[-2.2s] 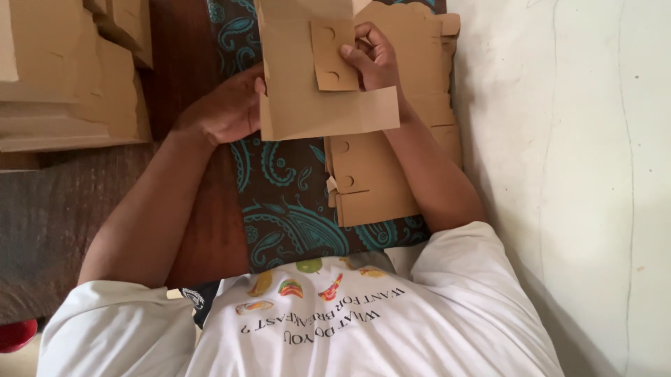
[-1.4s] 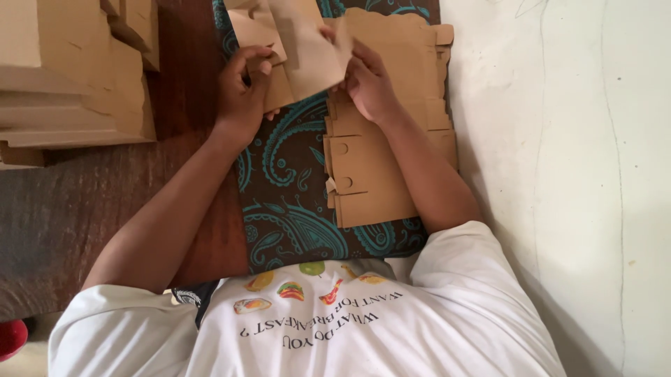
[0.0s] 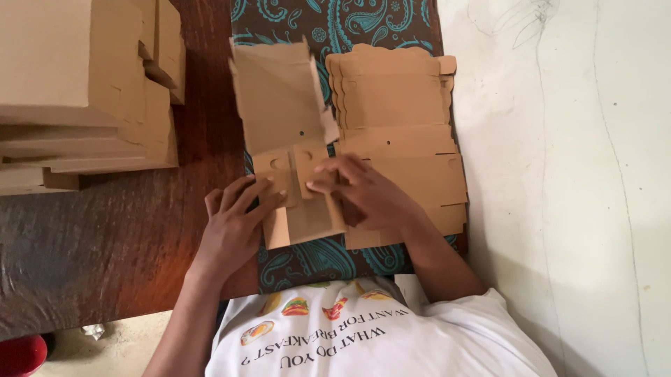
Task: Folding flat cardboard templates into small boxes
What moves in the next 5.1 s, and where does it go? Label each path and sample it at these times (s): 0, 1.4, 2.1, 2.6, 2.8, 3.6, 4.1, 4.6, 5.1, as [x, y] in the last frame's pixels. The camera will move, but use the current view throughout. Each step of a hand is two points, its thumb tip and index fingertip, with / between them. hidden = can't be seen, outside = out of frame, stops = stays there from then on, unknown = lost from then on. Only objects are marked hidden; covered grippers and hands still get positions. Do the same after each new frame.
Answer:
brown cardboard box template: [288, 145] [290, 138] [289, 140] [283, 128] [280, 122] [280, 118] [281, 115] [287, 109] [290, 110]
left hand: [260, 213]/[282, 201] [274, 208]/[274, 190] [266, 195]/[269, 180] [265, 173]/[268, 157] [257, 153]/[257, 143] [250, 126]/[241, 114] [255, 119]/[249, 98] [274, 108]/[267, 77] [295, 117]/[277, 81]
right hand: [337, 202]/[309, 189] [323, 194]/[317, 178] [323, 184]/[313, 174] [314, 160]/[317, 133] [313, 144]/[325, 143] [305, 122]/[308, 109] [303, 125]/[302, 104] [300, 80]/[305, 73] [307, 56]/[297, 57]

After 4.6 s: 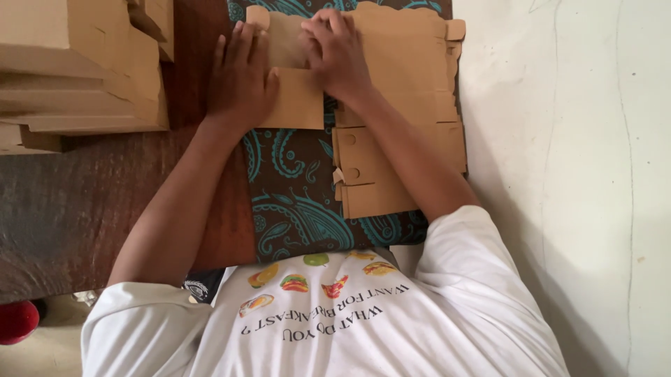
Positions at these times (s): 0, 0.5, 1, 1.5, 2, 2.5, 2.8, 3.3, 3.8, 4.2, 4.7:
brown cardboard box template: [287, 71] [291, 73] [290, 71] [289, 74] [289, 72] [291, 79] [289, 84] [289, 84] [292, 91] [284, 138] [283, 145]
left hand: [273, 70]/[266, 33] [297, 80]/[277, 40] [293, 80]/[278, 47] [291, 80]/[262, 47] [289, 81]/[279, 55] [291, 85]/[281, 59] [291, 83]/[261, 56] [277, 78]/[273, 43] [285, 119]/[276, 94] [272, 173]/[283, 153] [282, 193]/[283, 164]
right hand: [302, 39]/[307, 32] [310, 12]/[298, 13] [307, 24]/[263, 18] [305, 43]/[279, 19] [317, 31]/[306, 31] [313, 44]/[304, 39] [303, 56]/[299, 55] [299, 56]/[301, 55] [309, 57]/[297, 47] [309, 121]/[302, 118] [292, 149]/[285, 150]

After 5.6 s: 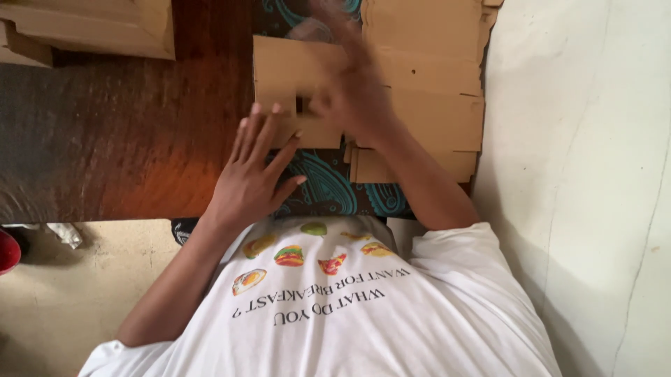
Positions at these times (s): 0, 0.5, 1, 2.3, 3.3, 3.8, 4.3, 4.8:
brown cardboard box template: [296, 92] [301, 80] [301, 80] [310, 72] [301, 74] [294, 72] [292, 69] [287, 71]
left hand: [306, 177]/[300, 135] [262, 158]/[262, 179] outside outside outside outside outside outside
right hand: [317, 88]/[333, 79] [366, 38]/[362, 36] outside outside outside outside outside outside

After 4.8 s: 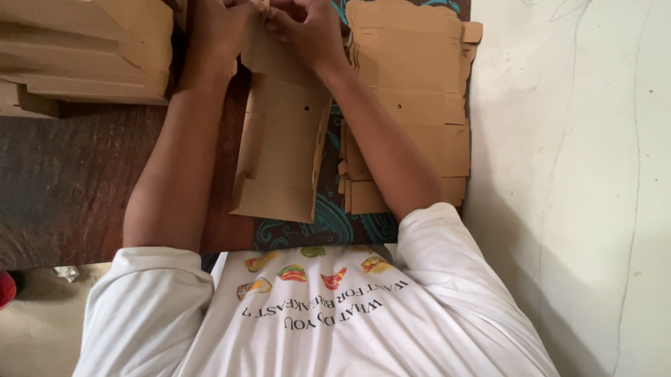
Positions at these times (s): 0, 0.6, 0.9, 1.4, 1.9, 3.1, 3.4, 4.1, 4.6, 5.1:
brown cardboard box template: [285, 110] [285, 110] [286, 110] [286, 110] [295, 86] [305, 88] [305, 82] [311, 71] [313, 68] [311, 77]
left hand: [255, 8]/[239, 13] [254, 2]/[241, 3] outside/[235, 5] [260, 1]/outside [269, 19]/[276, 0] [344, 96]/[335, 100] [349, 86]/[338, 93] [353, 89]/[348, 94] [348, 94]/[347, 82] [342, 85]/[346, 93]
right hand: [269, 9]/[268, 9] [264, 14]/[272, 12] [273, 12]/[268, 9] [262, 18]/[267, 12] [340, 11]/[338, 17] [349, 82]/[358, 64] [359, 91]/[358, 68] [354, 82]/[363, 66] [365, 83]/[365, 72] [353, 87]/[359, 72]

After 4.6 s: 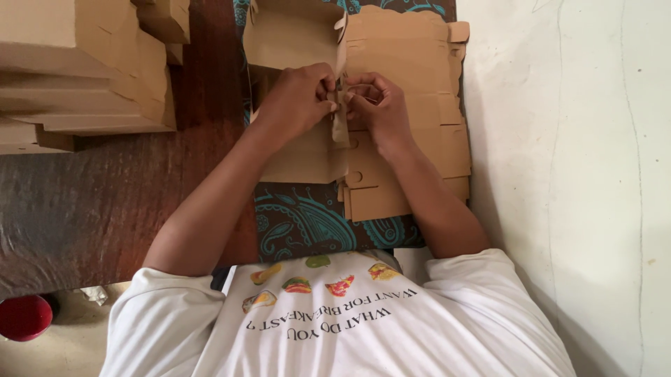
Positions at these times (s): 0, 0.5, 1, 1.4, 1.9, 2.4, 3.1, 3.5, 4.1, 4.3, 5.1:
brown cardboard box template: [296, 86] [294, 95] [289, 108] [285, 102] [285, 105] [286, 102] [287, 93] [284, 97] [283, 109] stops
left hand: [333, 107]/[330, 95] [324, 99]/[330, 106] [247, 90]/[234, 102] [231, 95]/[226, 96] [232, 92]/[225, 92] [261, 111]/[217, 110] [254, 130]/[232, 146] [228, 119]/[226, 139] [231, 95]/[232, 107] [232, 93]/[232, 107] [227, 92]/[231, 97]
right hand: [347, 95]/[347, 85] [335, 100]/[341, 85] [282, 117]/[278, 106] [249, 128]/[263, 85] [268, 124]/[270, 92] [258, 122]/[264, 88] [243, 70]/[249, 92] [260, 60]/[242, 69] [250, 103]/[247, 92] [250, 106]/[249, 95] [249, 106]/[244, 98]

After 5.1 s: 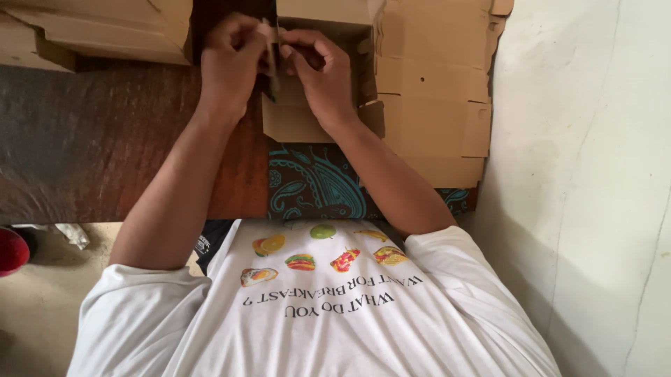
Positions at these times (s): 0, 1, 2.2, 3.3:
brown cardboard box template: [321, 52] [323, 40] [329, 67] [337, 30]
left hand: [261, 30]/[264, 36] [285, 41]/[272, 35] [282, 32]/[278, 38] [380, 108]/[379, 88]
right hand: [286, 48]/[281, 38] [284, 63]/[277, 35] [389, 111]/[391, 93] [379, 108]/[385, 88]

